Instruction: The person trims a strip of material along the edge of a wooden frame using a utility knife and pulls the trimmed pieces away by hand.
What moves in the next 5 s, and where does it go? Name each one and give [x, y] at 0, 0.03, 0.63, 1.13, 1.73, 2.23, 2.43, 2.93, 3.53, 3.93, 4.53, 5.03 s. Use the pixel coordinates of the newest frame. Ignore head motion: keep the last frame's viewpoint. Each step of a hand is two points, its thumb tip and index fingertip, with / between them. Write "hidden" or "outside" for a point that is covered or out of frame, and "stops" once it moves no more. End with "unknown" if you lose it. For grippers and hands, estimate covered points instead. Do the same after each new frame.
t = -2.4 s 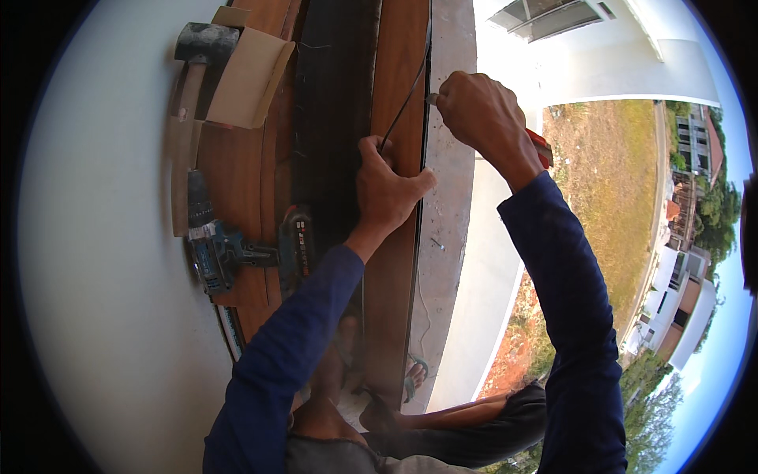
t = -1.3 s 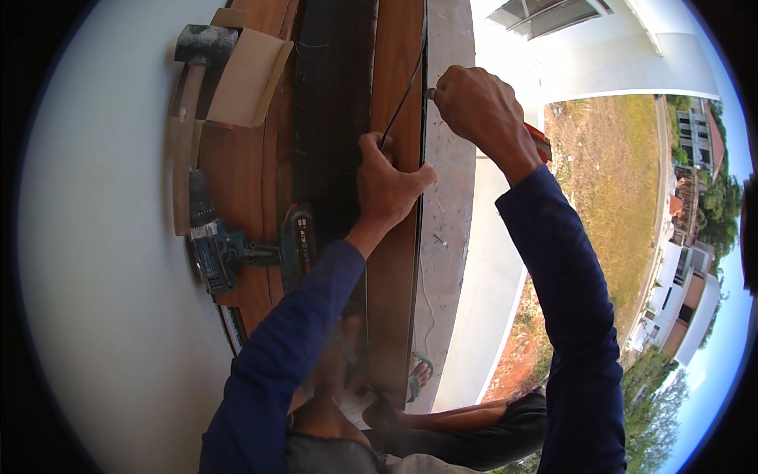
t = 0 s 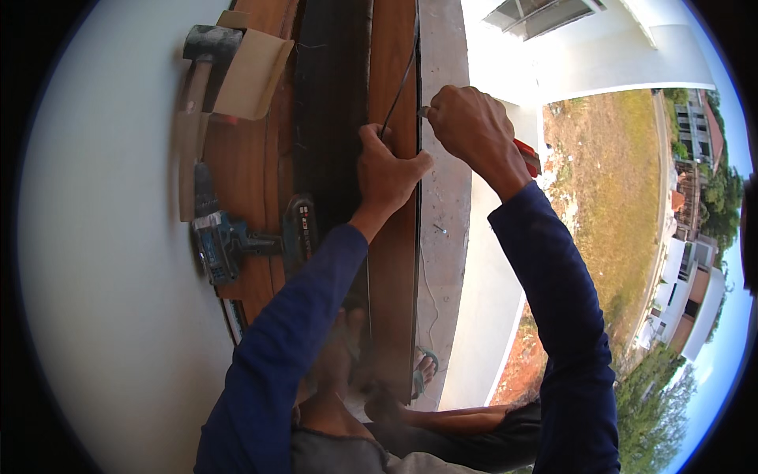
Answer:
red utility knife: [526, 156] [527, 156] [528, 169] [525, 157] [527, 173] [529, 186] [528, 191] [527, 193] [526, 212] [524, 226] [526, 177] [528, 190]
long thin trim strip: [398, 95] [399, 95] [401, 104] [398, 103] [400, 103] [400, 104] [401, 104] [399, 125] [399, 125] [399, 124] [392, 143] [393, 143]
left hand: [424, 155]/[386, 134] [424, 155]/[386, 134] [426, 172]/[392, 147] [425, 172]/[390, 146] [426, 172]/[392, 147] [430, 174]/[391, 146] [429, 179]/[389, 148] [430, 208]/[387, 165] [427, 206]/[388, 165] [427, 206]/[388, 167] [423, 227]/[387, 188] [425, 227]/[386, 185]
right hand: [450, 117]/[449, 119] [450, 118]/[449, 120] [439, 122]/[452, 131] [450, 114]/[449, 116] [437, 124]/[453, 135] [435, 137]/[452, 149] [436, 141]/[453, 153] [436, 142]/[453, 154] [439, 160]/[454, 172] [438, 176]/[452, 189] [433, 127]/[451, 139] [434, 143]/[452, 156]

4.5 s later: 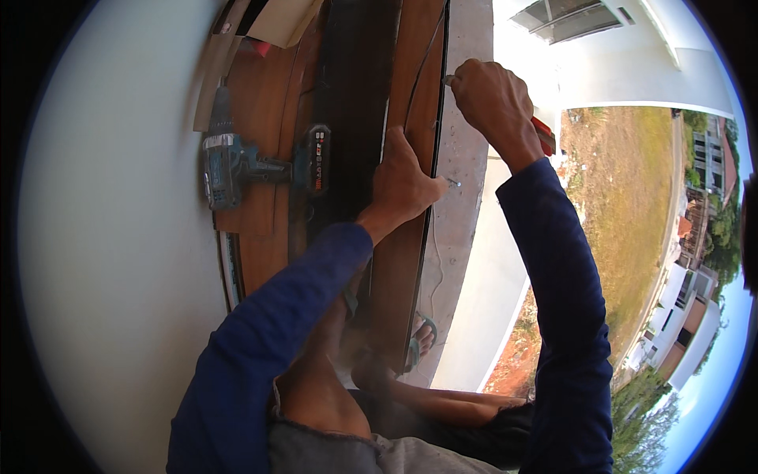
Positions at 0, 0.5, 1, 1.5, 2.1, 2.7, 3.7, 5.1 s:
red utility knife: [542, 134] [544, 147] [543, 163] [543, 172] [541, 186] [543, 203] [536, 226] [415, 215]
long thin trim strip: [413, 90] [414, 90] [413, 91] [412, 91] [413, 92] [412, 91] [411, 119] [315, 26]
left hand: [437, 177]/[404, 133] [439, 177]/[403, 131] [438, 176]/[402, 131] [438, 176]/[402, 130] [439, 177]/[406, 135] [442, 180]/[401, 131] [433, 223]/[394, 163] [262, 26]/[244, 52]
right hand: [455, 77]/[471, 92] [454, 92]/[471, 108] [456, 103]/[469, 119] [458, 114]/[468, 128] [457, 128]/[467, 141] [455, 148]/[466, 162] [456, 175]/[462, 183] [436, 143]/[415, 144]

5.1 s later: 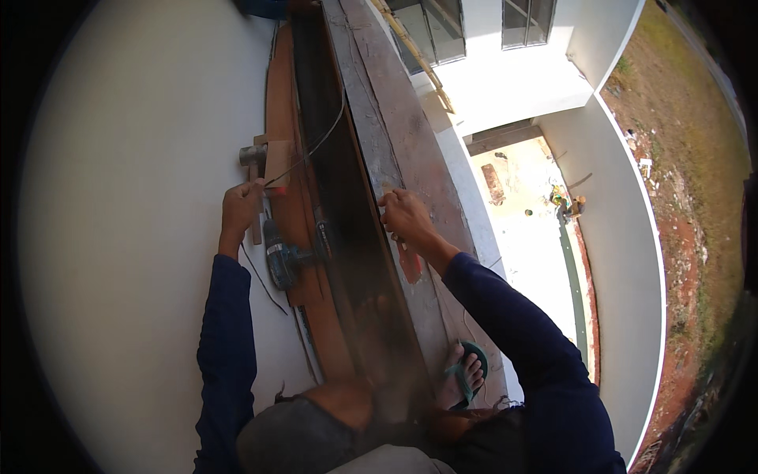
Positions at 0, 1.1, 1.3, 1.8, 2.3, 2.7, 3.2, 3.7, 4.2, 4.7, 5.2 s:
red utility knife: [407, 255] [422, 114] [395, 91] [393, 80] [392, 75] [381, 56] [398, 31] [389, 26] [371, 42] [385, 26] [384, 27]
long thin trim strip: [290, 168] [358, 109] stops
left hand: [262, 182]/[264, 197] [367, 111]/[355, 120] [371, 111]/[359, 120] stops
right hand: [387, 197]/[384, 205] [381, 80]/[388, 90] [358, 63]/[365, 71] [354, 56]/[362, 62] [355, 56]/[363, 62] [356, 50]/[366, 55] [359, 46]/[365, 52] [354, 52]/[361, 53] stops

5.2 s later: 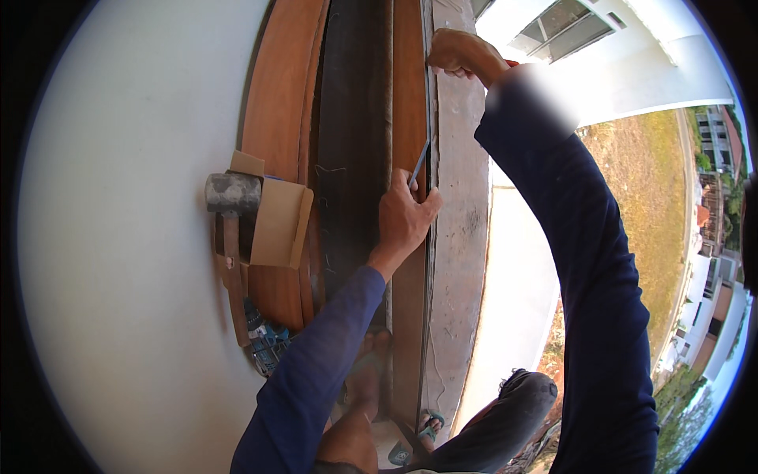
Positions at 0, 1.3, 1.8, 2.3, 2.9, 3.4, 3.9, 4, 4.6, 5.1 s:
red utility knife: [510, 63] [512, 72] [514, 76] [517, 84] [521, 90] [523, 96] [525, 105] [525, 107] [530, 120] [523, 106]
right hand: [446, 64]/[448, 70] [448, 73]/[448, 81] [452, 73]/[451, 84] [461, 81]/[446, 82] [461, 85]/[448, 84] [461, 89]/[448, 86] [462, 97]/[454, 101] [459, 98]/[452, 103] [456, 108]/[453, 112] [449, 109]/[453, 115]

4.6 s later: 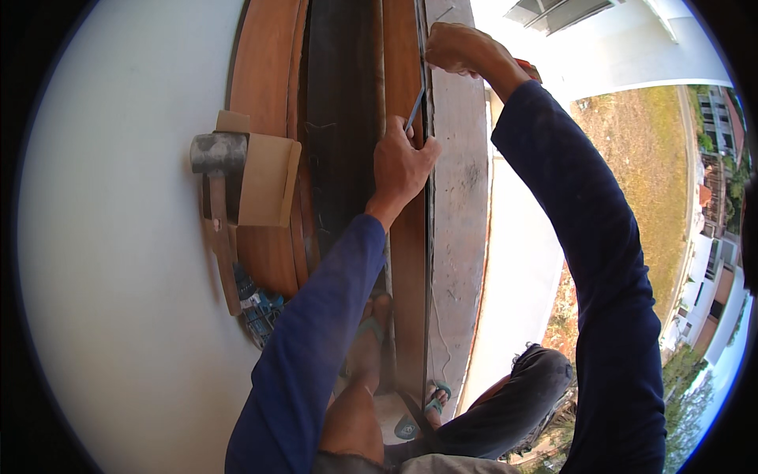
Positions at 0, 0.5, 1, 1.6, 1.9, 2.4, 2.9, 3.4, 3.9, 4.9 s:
red utility knife: [526, 69] [518, 55] [522, 65] [524, 76] [525, 84] [459, 75] [539, 101] [542, 99] [542, 104] [460, 191]
long thin trim strip: [416, 108] [413, 108] [414, 108] [414, 106] [414, 106] [390, 74] [397, 87] [400, 91] [399, 91] [357, 45]
left hand: [431, 140]/[409, 139] [430, 139]/[407, 137] [432, 139]/[408, 137] [433, 138]/[409, 135] [435, 138]/[411, 136] [418, 116]/[383, 128] [439, 133]/[398, 132] [438, 137]/[402, 133] [437, 137]/[401, 133] [319, 50]/[324, 72]
right hand: [448, 58]/[445, 63] [440, 59]/[445, 65] [440, 69]/[450, 72] [448, 76]/[446, 85] [446, 82]/[447, 87] [464, 75]/[466, 84] [437, 65]/[452, 80] [439, 66]/[456, 81] [439, 72]/[457, 85] [416, 139]/[432, 138]

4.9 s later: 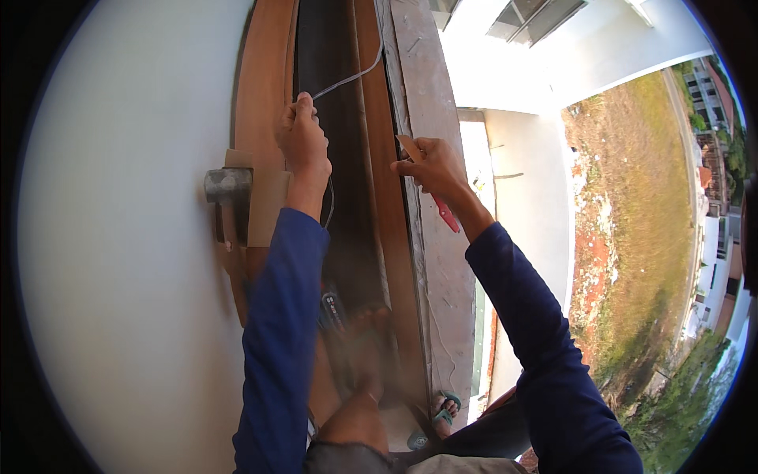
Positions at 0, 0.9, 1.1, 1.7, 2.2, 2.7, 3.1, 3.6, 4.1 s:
red utility knife: [441, 204] [454, 203] [439, 152] [381, 41] [451, 99] [485, 63] [485, 59] [479, 59] [478, 60]
long thin trim strip: [335, 87] [373, 59] [363, 48] [367, 55] [365, 174] stops
left hand: [304, 93]/[311, 112] [377, 67]/[370, 72] [350, 52]/[356, 56] [360, 65]/[369, 71] [382, 120]/[343, 115] [405, 163]/[381, 129] stops
right hand: [395, 162]/[411, 159] [443, 154]/[436, 151] [422, 95]/[419, 98] [388, 42]/[393, 47] [411, 44]/[417, 50] [410, 51]/[425, 61] [410, 54]/[424, 59] [406, 54]/[415, 56] [406, 56]/[414, 56]

